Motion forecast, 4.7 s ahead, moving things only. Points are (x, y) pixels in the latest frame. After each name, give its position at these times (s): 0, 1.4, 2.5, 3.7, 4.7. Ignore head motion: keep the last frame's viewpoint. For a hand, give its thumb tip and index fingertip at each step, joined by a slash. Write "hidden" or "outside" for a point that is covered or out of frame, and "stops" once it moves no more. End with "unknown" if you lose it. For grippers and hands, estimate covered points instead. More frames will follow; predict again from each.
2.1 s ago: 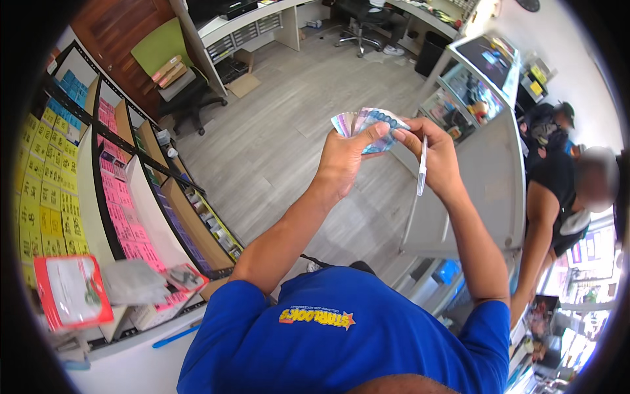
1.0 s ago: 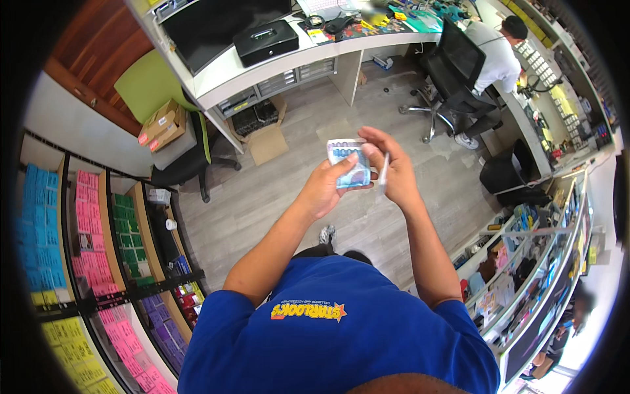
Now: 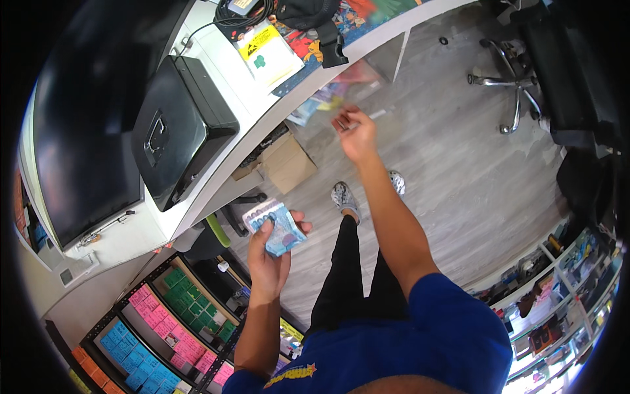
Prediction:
slim silver hand tool: (366, 119) (334, 116) hidden hidden hidden
cash drawer: (335, 93) (323, 97) hidden hidden hidden
left hand: (261, 223)/(284, 210) (327, 214)/(327, 203) (470, 294)/(467, 284) unknown
right hand: (351, 113)/(349, 108) (330, 102)/(324, 97) (396, 317)/(390, 308) outside outside

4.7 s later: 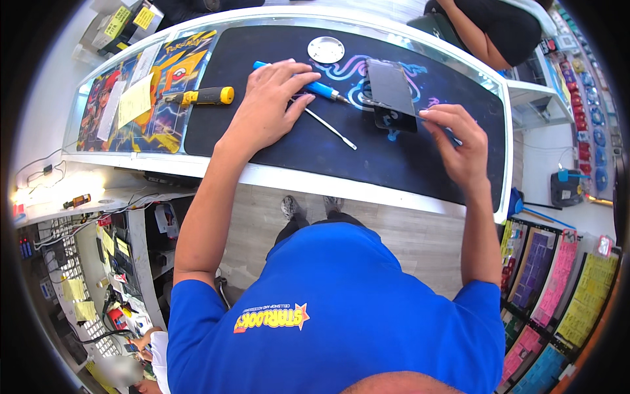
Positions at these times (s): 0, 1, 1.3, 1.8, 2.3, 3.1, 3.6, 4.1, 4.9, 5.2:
black phone back cover: (391, 87) (335, 140) (186, 214) (151, 312) (155, 334) (133, 314) (132, 308) (115, 303) (111, 299) (113, 297)
silver and black rotary tool: hidden hidden hidden hidden (115, 263) (113, 258) (129, 268) (128, 278) (126, 274) (127, 271)
left hand: (307, 97)/(316, 74) (282, 213)/(312, 92) (150, 222)/(178, 162) (141, 326)/(136, 295) (152, 348)/(151, 324) (127, 323)/(129, 302) (125, 314)/(125, 298) (111, 315)/(106, 298) (112, 312)/(104, 288) (113, 310)/(106, 285)
right hand: (428, 127)/(423, 114) (366, 167)/(364, 158) (262, 228)/(244, 214) (151, 241)/(155, 236) (112, 267)/(113, 259) (111, 260)/(116, 260) (132, 277)/(137, 276) (130, 285)/(132, 275) (127, 282)/(131, 271) (127, 279)/(131, 267)

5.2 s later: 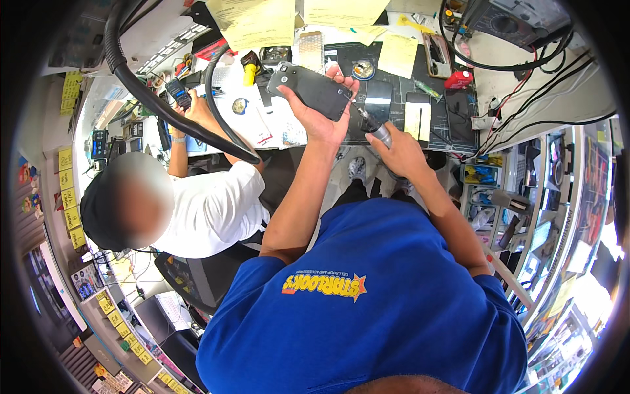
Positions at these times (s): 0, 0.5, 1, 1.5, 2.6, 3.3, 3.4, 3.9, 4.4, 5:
black phone back cover: (311, 91) (308, 91) (302, 95) (304, 93) (305, 107) (304, 101) (301, 101) (300, 99) (299, 99) (303, 103)
silver and black rotary tool: (378, 130) (379, 131) (376, 131) (374, 132) (392, 121) (395, 133) (386, 135) (383, 129) stops
left hand: (275, 90)/(333, 69) (272, 90)/(329, 68) (267, 96)/(321, 73) (268, 92)/(324, 73) (299, 101)/(305, 89) (309, 91)/(319, 75) (301, 88)/(314, 71) (279, 88)/(307, 68) (285, 85)/(310, 69) (295, 89)/(329, 83)
right hand: (369, 138)/(384, 137) (370, 138)/(385, 138) (365, 137)/(380, 139) (363, 139)/(378, 139) (378, 122)/(381, 130) (379, 137)/(391, 135) (372, 142)/(384, 137) (368, 137)/(383, 132) stops

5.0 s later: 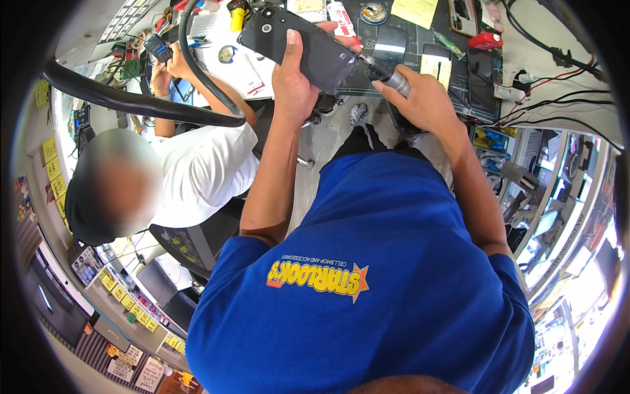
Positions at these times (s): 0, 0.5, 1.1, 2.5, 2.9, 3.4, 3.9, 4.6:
black phone back cover: (298, 48) (305, 52) (312, 54) (320, 61) (323, 63) (323, 64) (323, 66) (328, 70)
silver and black rotary tool: (393, 79) (392, 76) (388, 70) (390, 68) (391, 68) (396, 68) (388, 65) (388, 67)
left hand: (287, 31)/(333, 25) (299, 34)/(339, 34) (325, 42)/(345, 39) (329, 56)/(330, 16) (335, 59)/(335, 19) (335, 64)/(331, 19) (339, 64)/(334, 19) (343, 71)/(336, 24)
right hand: (376, 87)/(394, 79) (376, 85)/(394, 70) (374, 79)/(393, 66) (376, 77)/(391, 65) (375, 77)/(391, 63) (378, 76)/(392, 66) (372, 74)/(389, 61) (371, 75)/(390, 70)

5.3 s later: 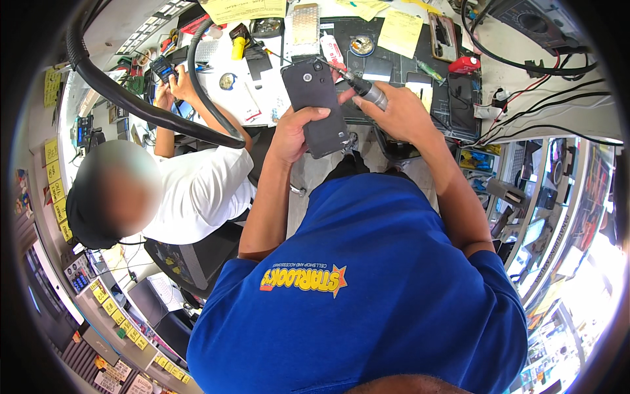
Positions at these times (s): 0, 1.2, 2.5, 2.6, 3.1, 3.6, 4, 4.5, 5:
black phone back cover: (315, 107) (306, 100) (302, 118) (303, 119) (300, 118) (301, 118) (306, 120) (321, 124) (300, 87)
silver and black rotary tool: (372, 94) (373, 104) (377, 93) (378, 93) (381, 93) (381, 92) (378, 90) (379, 80) (369, 93)
left hand: (326, 113)/(330, 72) (314, 101)/(315, 54) (306, 124)/(329, 93) (306, 124)/(330, 93) (302, 122)/(327, 95) (304, 118)/(329, 97) (306, 127)/(327, 95) (315, 102)/(346, 109) (335, 81)/(336, 57)
right hand: (356, 103)/(376, 100) (361, 112)/(375, 102) (365, 104)/(379, 87) (366, 103)/(380, 89) (368, 104)/(379, 86) (369, 103)/(381, 88) (368, 101)/(381, 84) (361, 94)/(362, 98) (354, 109)/(361, 110)

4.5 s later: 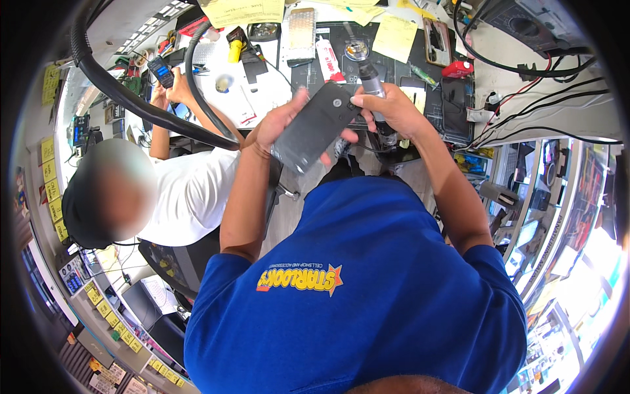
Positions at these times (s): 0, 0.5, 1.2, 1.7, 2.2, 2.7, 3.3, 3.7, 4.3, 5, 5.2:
black phone back cover: (315, 127) (295, 91) (280, 84) (284, 86) (284, 83) (286, 83) (288, 85) (287, 88) (289, 91) stops
silver and black rotary tool: (372, 84) (362, 97) (362, 107) (365, 102) (364, 104) (360, 101) stops
left hand: (309, 106)/(340, 113) (329, 85)/(331, 62) (307, 78)/(317, 60) (314, 83)/(323, 66) (314, 92)/(327, 75) (313, 100)/(323, 78) (313, 103)/(327, 77) (314, 108)/(327, 80) (312, 108)/(316, 71) (315, 109)/(322, 74) (315, 107)/(321, 74)
right hand: (354, 98)/(355, 102) (347, 113)/(354, 113) (360, 118)/(369, 107) (363, 114)/(372, 108) (364, 116)/(370, 104) (360, 114)/(366, 102) stops

